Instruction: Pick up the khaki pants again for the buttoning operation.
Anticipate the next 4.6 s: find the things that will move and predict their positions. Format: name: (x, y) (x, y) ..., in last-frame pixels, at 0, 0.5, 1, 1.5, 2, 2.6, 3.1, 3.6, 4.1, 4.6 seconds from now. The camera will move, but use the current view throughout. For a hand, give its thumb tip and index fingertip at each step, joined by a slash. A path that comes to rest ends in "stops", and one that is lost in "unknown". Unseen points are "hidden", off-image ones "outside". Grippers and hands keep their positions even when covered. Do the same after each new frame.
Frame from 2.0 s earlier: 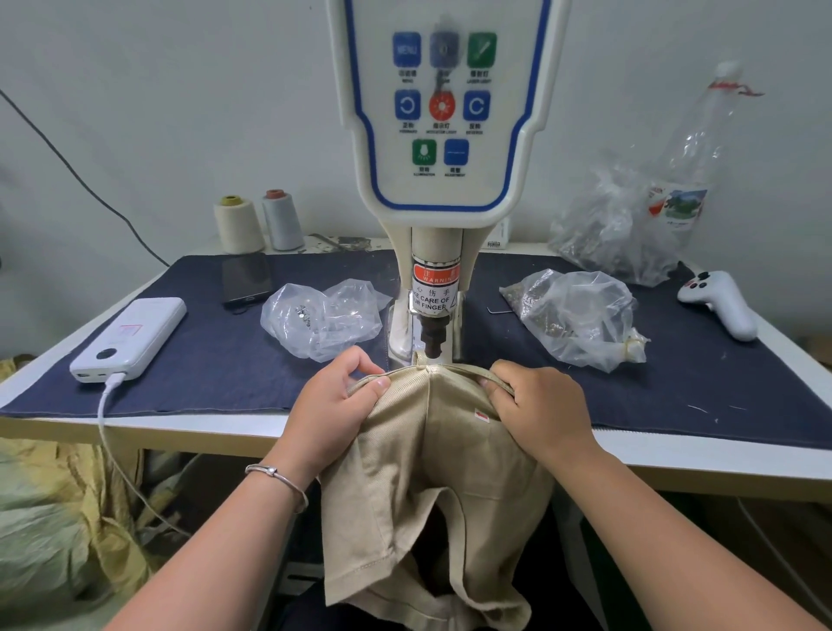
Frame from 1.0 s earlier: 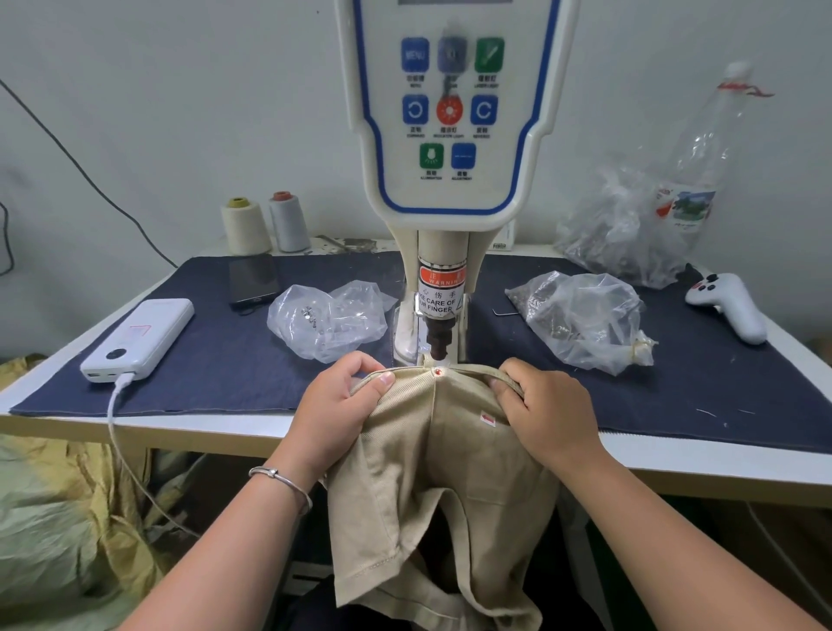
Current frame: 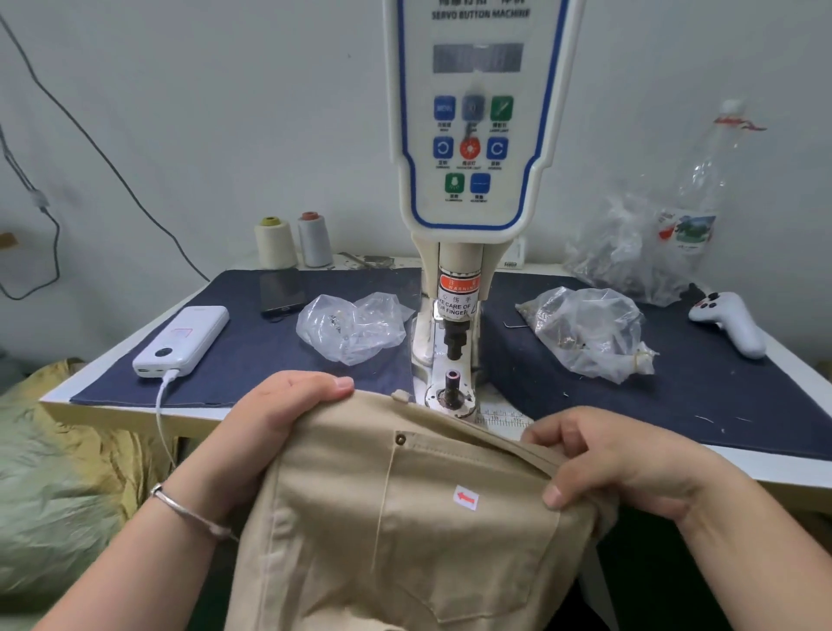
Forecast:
khaki pants: (410, 514) (451, 529) (458, 528) (338, 481) (345, 470) (341, 474) (344, 480) stops
small metal rivet cap: hidden hidden hidden hidden hidden hidden (530, 358) (510, 370) (464, 360) (457, 361)
left hand: (352, 386)/(344, 411) (411, 456)/(454, 449) (421, 485)/(455, 468) (360, 383)/(348, 409) (351, 382)/(340, 401) (350, 380)/(345, 393) stops
right hand: (553, 512)/(513, 483) (461, 429)/(429, 440) (431, 452)/(479, 456) (622, 350)/(600, 340) (573, 345)/(586, 341) (589, 339)/(584, 345) (535, 361)/(532, 357) (514, 375)/(509, 369) (465, 361)/(474, 354) (456, 368)/(463, 358)

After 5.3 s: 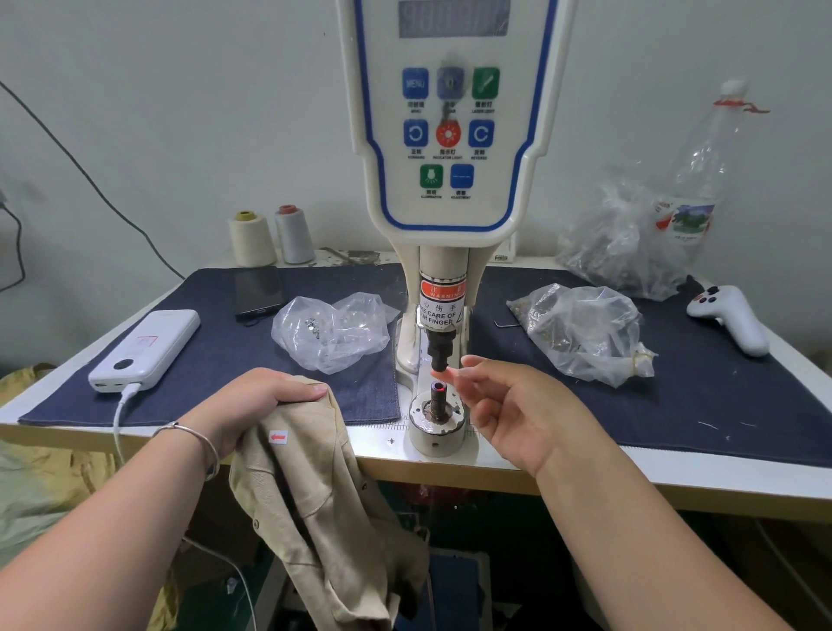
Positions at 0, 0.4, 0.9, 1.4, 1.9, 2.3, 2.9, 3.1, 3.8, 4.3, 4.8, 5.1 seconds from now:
khaki pants: (325, 507) (325, 509) (321, 510) (323, 510) (320, 507) (314, 510) (303, 495) (304, 495) (301, 495) (309, 508) (317, 503) (318, 505)
small silver rivet back: hidden hidden hidden hidden hidden hidden hidden hidden hidden (335, 465) (444, 376) (436, 380)
right hand: (452, 382)/(455, 369) (458, 379)/(458, 367) (455, 381)/(456, 368) (465, 372)/(468, 366) (445, 417)/(435, 417) (327, 314)/(319, 302) (320, 339)/(318, 315) (313, 333)/(310, 314) (316, 318)/(313, 306) (347, 459)/(356, 472) (447, 380)/(446, 381) (434, 379)/(442, 377)

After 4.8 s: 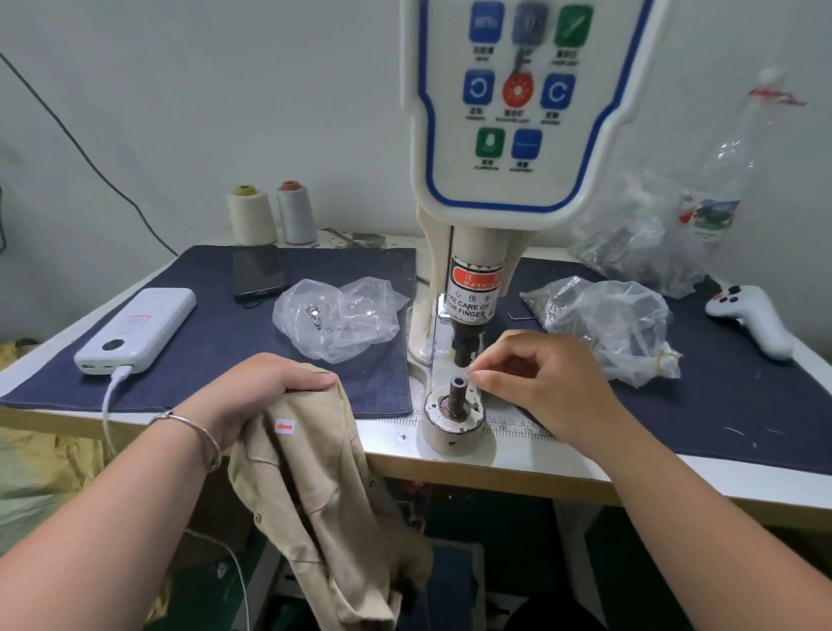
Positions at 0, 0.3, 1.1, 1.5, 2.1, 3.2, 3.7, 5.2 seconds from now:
khaki pants: (322, 501) (324, 503) (323, 508) (319, 563) (442, 580) (458, 487) (469, 479) (468, 490)
left hand: (335, 381)/(338, 390) (339, 384)/(336, 393) (334, 382)/(334, 395) (368, 456)/(348, 486) (398, 564)/(419, 541) (423, 344)/(377, 378) (416, 381)/(414, 370) (436, 343)/(423, 388)
right hand: (469, 376)/(469, 378) (455, 375)/(466, 373) (507, 412)/(506, 412) (460, 547)/(452, 483) (545, 570)/(464, 508) (489, 344)/(522, 376) (499, 386)/(472, 347) (483, 343)/(509, 379)

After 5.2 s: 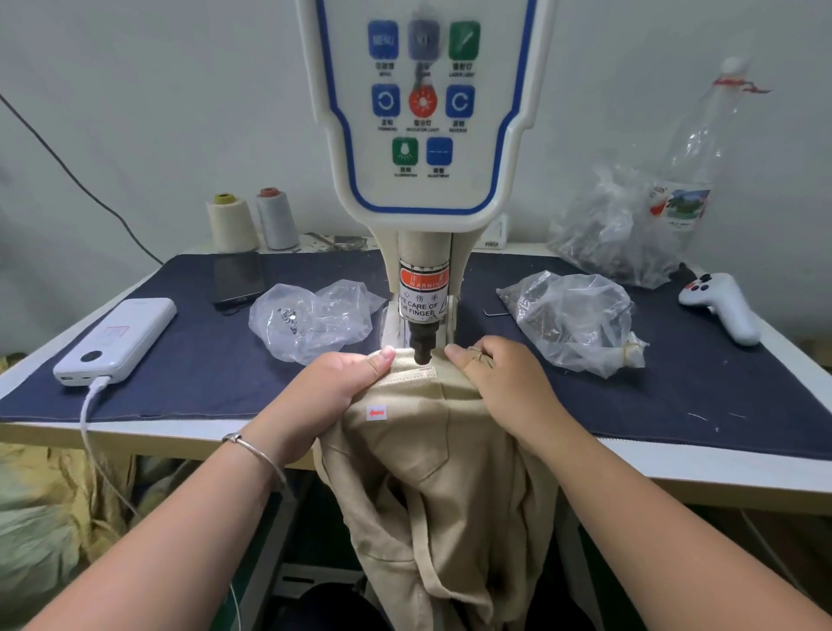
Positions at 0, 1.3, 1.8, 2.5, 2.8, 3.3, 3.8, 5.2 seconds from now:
khaki pants: (435, 484) (428, 494) (429, 499) (426, 498) (426, 495) (426, 496) (426, 494) (391, 505)
left hand: (399, 343)/(394, 387) (379, 372)/(380, 380) (380, 377)/(374, 384) (377, 377)/(375, 382) (378, 377)/(374, 384) (377, 376)/(375, 383) (388, 370)/(364, 411) (375, 454)/(380, 452)
right hand: (449, 340)/(477, 374) (457, 350)/(472, 389) (471, 353)/(470, 372) (478, 355)/(477, 371) (479, 356)/(477, 373) (482, 355)/(478, 376) (482, 350)/(484, 362) (375, 445)/(402, 394)

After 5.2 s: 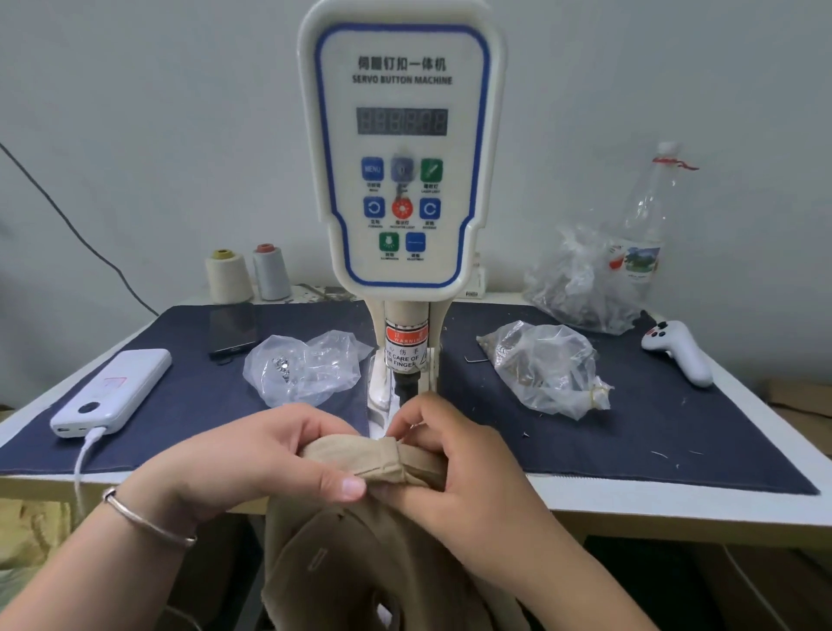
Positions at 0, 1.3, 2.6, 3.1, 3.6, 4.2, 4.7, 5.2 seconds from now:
khaki pants: (377, 540) (442, 621) outside outside outside outside (407, 595) outside
left hand: (363, 492)/(368, 492) (344, 516)/(340, 514) (421, 606)/(451, 513) (251, 429)/(335, 424) (378, 578)/(429, 512) (205, 568)/(311, 470) (242, 458)/(311, 441) outside/(486, 561)
right hand: (363, 484)/(387, 437) (478, 453)/(473, 467) (384, 485)/(390, 503) (572, 624)/(519, 598) (365, 472)/(389, 488) (550, 550)/(511, 524) (502, 447)/(471, 451) (352, 472)/(381, 497)

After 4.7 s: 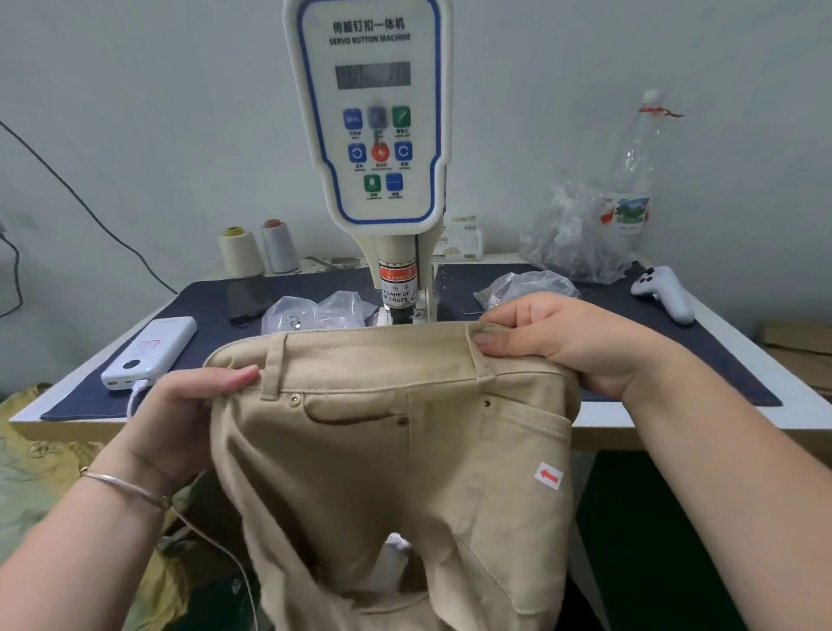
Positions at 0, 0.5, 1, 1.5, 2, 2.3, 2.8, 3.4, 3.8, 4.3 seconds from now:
khaki pants: (403, 468) (459, 502) (400, 509) (410, 499) (418, 493) (404, 491) (390, 479) (318, 453) (314, 453) (315, 459)
left hand: (265, 375)/(321, 362) (412, 486)/(462, 433) (376, 450)/(412, 430) (376, 388)/(393, 397) (381, 390)/(394, 428) (356, 380)/(330, 438) (354, 397)/(368, 425) (337, 347)/(332, 374) (314, 353)/(316, 384) (314, 352)/(320, 378)
right hand: (474, 348)/(452, 358) (352, 366)/(378, 391) (479, 506)/(456, 492) (465, 397)/(444, 405) (457, 366)/(476, 403) (454, 366)/(470, 393) (434, 387)/(444, 383) (540, 320)/(530, 323) (528, 324)/(529, 334) (531, 321)/(534, 329)

